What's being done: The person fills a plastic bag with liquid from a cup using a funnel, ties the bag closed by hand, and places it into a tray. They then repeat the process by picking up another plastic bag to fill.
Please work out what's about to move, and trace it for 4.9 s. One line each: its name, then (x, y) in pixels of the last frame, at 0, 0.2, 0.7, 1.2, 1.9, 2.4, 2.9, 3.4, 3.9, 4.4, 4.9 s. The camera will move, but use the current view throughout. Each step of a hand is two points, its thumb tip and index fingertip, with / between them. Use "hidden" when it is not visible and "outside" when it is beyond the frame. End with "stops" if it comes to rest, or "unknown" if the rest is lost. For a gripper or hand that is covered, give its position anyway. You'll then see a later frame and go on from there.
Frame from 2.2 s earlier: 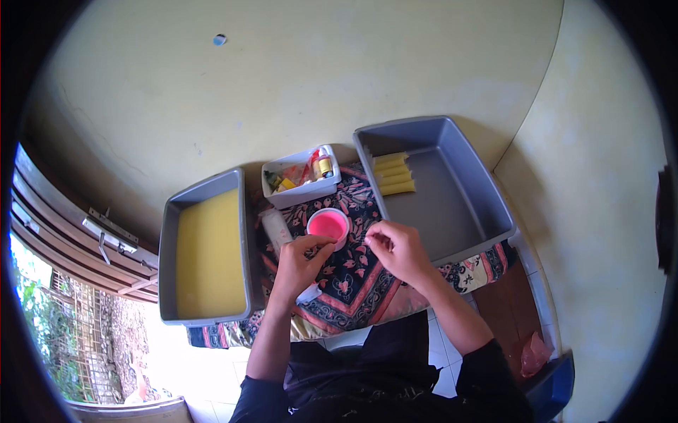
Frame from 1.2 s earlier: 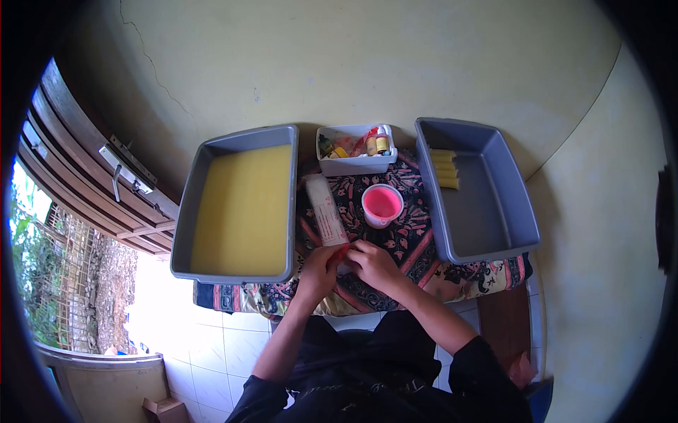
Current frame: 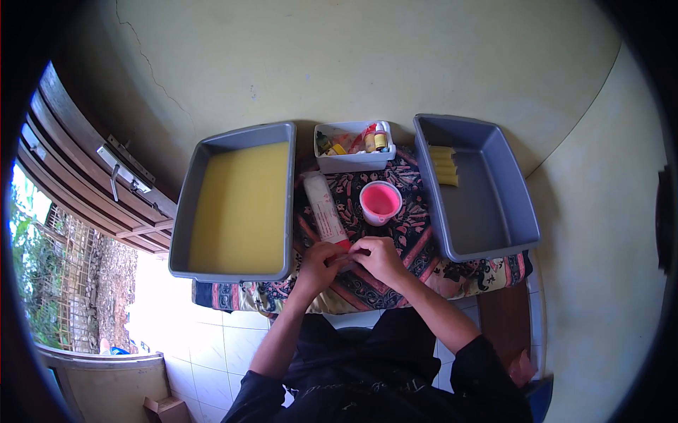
clear narrow plastic bag: hidden (346, 260) (343, 250) (343, 244) (342, 253) (349, 228) (393, 201) (396, 214) (403, 207) (387, 216) (371, 218)
left hand: (345, 258)/(344, 250) (345, 258)/(345, 251) (343, 258)/(339, 253) (346, 260)/(339, 254) (335, 248)/(335, 241) (328, 241)/(328, 231) (323, 226)/(323, 215) (321, 233)/(326, 228) (322, 236)/(325, 230) (369, 235)/(363, 217) (351, 231)/(355, 225)
right hand: (353, 252)/(353, 248) (351, 252)/(354, 247) (347, 241)/(354, 240) (348, 226)/(353, 220) (340, 240)/(346, 231) (359, 221)/(361, 211) (421, 205)/(432, 207) (452, 223)/(467, 234) (458, 209)/(467, 218) (413, 218)/(420, 217) (396, 214)/(396, 188)

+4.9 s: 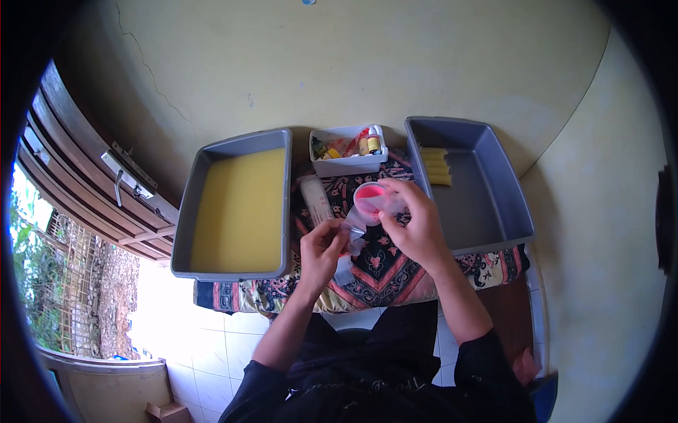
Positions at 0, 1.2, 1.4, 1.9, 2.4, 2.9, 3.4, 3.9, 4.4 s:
clear narrow plastic bag: (362, 215) (371, 211) (359, 211) (360, 219) (361, 231) (389, 215) (352, 237) (352, 231) (355, 229)
left hand: (344, 228)/(348, 222) (336, 224)/(334, 217) (338, 231)/(334, 223) (340, 234)/(329, 214) (373, 241)/(366, 232) (353, 236)/(355, 235) (343, 220)/(342, 215) (357, 230)/(355, 222) (356, 223)/(354, 213)
right hand: (385, 208)/(383, 184) (377, 209)/(382, 206) (364, 216)/(369, 211) (366, 219)/(372, 210) (368, 225)/(370, 222) (455, 177)/(446, 177) (399, 214)/(404, 188) (368, 223)/(366, 219) (367, 220)/(368, 208)

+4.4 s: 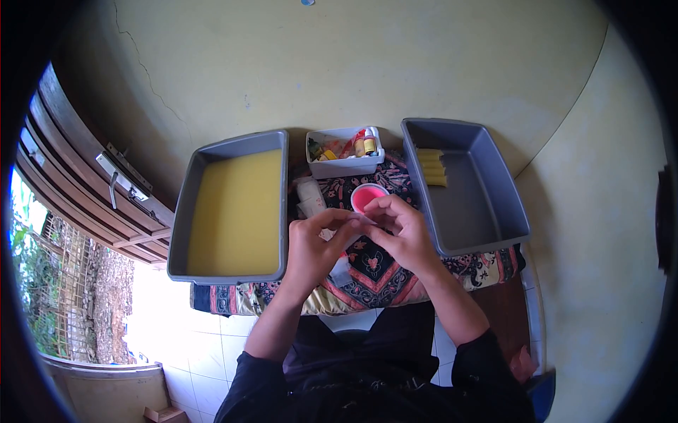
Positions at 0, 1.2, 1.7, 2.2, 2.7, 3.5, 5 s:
clear narrow plastic bag: (355, 231) (353, 236) (341, 231) (345, 232) (346, 236) (351, 239) (356, 238)
pink funnel: (368, 198) (368, 198) (371, 200) (371, 197) (389, 184) (392, 188) (389, 196)
left hand: (356, 225)/(354, 215) (348, 214)/(348, 214) (338, 220)/(335, 219) (339, 219)/(342, 218) (346, 218)/(342, 214) (355, 222)/(351, 217) (354, 221)/(352, 216)
right hand: (367, 222)/(367, 209) (362, 230)/(360, 229) (368, 219)/(371, 210) (374, 206)/(376, 203) (413, 190)/(410, 187) (417, 196)/(413, 192) (404, 218)/(408, 211)

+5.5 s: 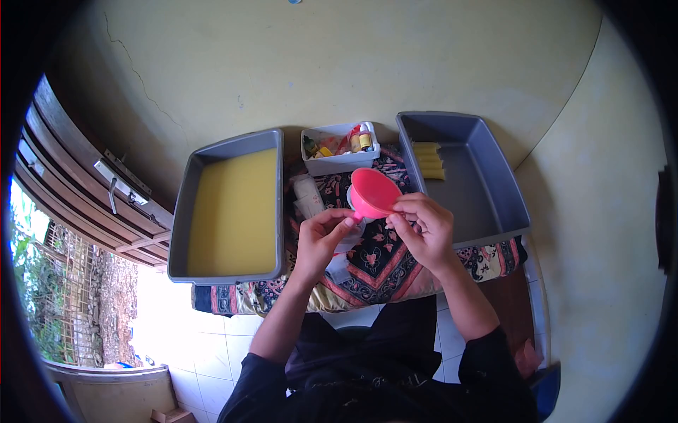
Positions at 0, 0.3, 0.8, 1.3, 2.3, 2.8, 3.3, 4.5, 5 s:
clear narrow plastic bag: (351, 238) (352, 237) (351, 243) (332, 247) (351, 255) (362, 244) (361, 243) (360, 241) (351, 238)
pink funnel: (373, 195) (370, 195) (358, 200) (323, 207) (350, 210) (367, 196) (365, 194) (363, 191) (345, 190)
translucent plastic cup: (352, 199) (352, 199) (361, 200) (366, 201) (370, 139) (370, 130) (364, 128) (368, 127) (375, 134)
left hand: (353, 218)/(356, 211) (356, 223)/(356, 211) (356, 228)/(356, 215) (331, 228)/(331, 216) (356, 231)/(357, 216) (369, 220)/(369, 203) (367, 216)/(366, 198) (365, 216)/(364, 200) (353, 214)/(353, 201)
right hand: (392, 213)/(395, 206) (392, 211)/(395, 204) (381, 214)/(381, 207) (380, 198)/(383, 211) (399, 144)/(397, 161) (402, 135)/(404, 157) stops

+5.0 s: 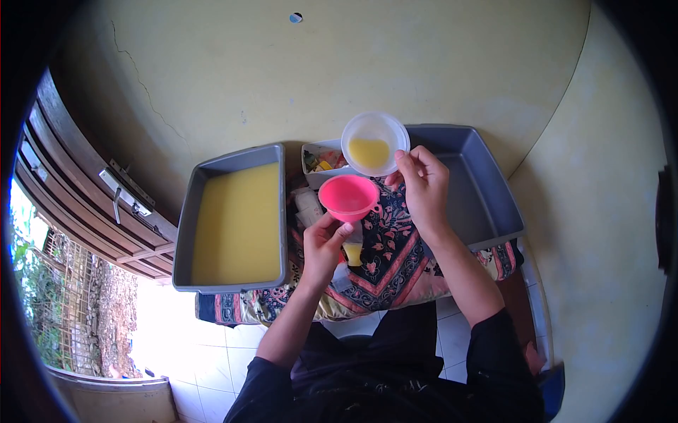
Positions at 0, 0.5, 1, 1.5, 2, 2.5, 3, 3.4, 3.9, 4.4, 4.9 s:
clear narrow plastic bag: (353, 245) (345, 242) (344, 236) (345, 239) (352, 232) (364, 216) (368, 240) (364, 230) (357, 223) (355, 232) (349, 234)
pink funnel: (349, 197) (328, 192) (334, 189) (380, 178) (372, 206) stops
translucent plastic cup: (375, 145) (370, 203) stops
left hand: (353, 223)/(353, 210) (336, 216)/(336, 207) (341, 212)/(340, 203) (341, 212)/(343, 208) (352, 209)/(353, 206) (335, 190)/(356, 186) (355, 219)/(382, 225) (358, 223)/(368, 238) (356, 208)/(359, 222) (362, 214)/(356, 232) (358, 220)/(357, 229)
right hand: (397, 150)/(399, 168) (384, 202)/(383, 213) (368, 211)/(386, 195) (385, 192)/(390, 184) (375, 219)/(377, 195) (365, 183)/(367, 184) (371, 189)/(372, 196) (370, 194)/(372, 199) (383, 192)/(374, 159) (375, 214)/(381, 212) (386, 202)/(388, 216)

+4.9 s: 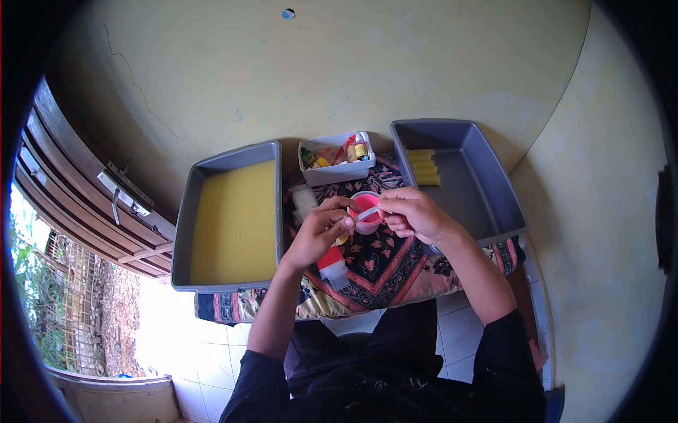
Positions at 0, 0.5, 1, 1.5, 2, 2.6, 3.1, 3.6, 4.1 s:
clear narrow plastic bag: (344, 233) (358, 239) (351, 240) (343, 241) (351, 241) (355, 247) (360, 250) (361, 239) (355, 252)
left hand: (353, 218)/(353, 228) (363, 226)/(364, 220) (361, 227)/(361, 220) (353, 226)/(349, 219) (361, 238)/(358, 230) (361, 230)/(358, 229) stops
right hand: (381, 200)/(384, 215) (365, 207)/(364, 208) (368, 215)/(374, 213) (358, 218)/(360, 225) (365, 235)/(371, 235) (369, 227)/(372, 224) (369, 226)/(370, 218) (373, 225)/(369, 210) (368, 225)/(363, 220)

